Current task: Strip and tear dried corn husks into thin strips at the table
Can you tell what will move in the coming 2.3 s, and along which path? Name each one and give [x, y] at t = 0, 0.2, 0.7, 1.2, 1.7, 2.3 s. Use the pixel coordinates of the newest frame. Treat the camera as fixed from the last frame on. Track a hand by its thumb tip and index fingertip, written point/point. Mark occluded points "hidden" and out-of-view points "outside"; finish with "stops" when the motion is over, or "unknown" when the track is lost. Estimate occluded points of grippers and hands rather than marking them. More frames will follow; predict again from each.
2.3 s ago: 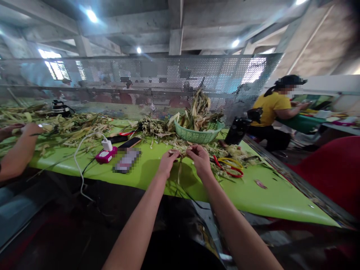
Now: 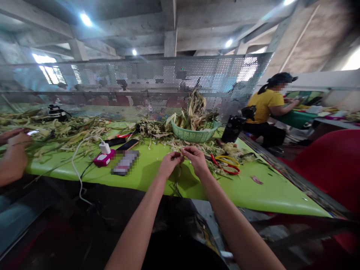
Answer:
dried corn husk strip: [181, 154] [177, 150] [175, 151] stops
left hand: [184, 157]/[183, 156] [175, 151]/[175, 150] [176, 151]/[174, 151] [171, 149]/[170, 153] [173, 150]/[171, 153] [175, 151]/[175, 155]
right hand: [183, 151]/[183, 150] [184, 148]/[181, 147] [174, 158]/[177, 154] [174, 158]/[175, 157] [173, 158]/[175, 157] [178, 158]/[177, 161]

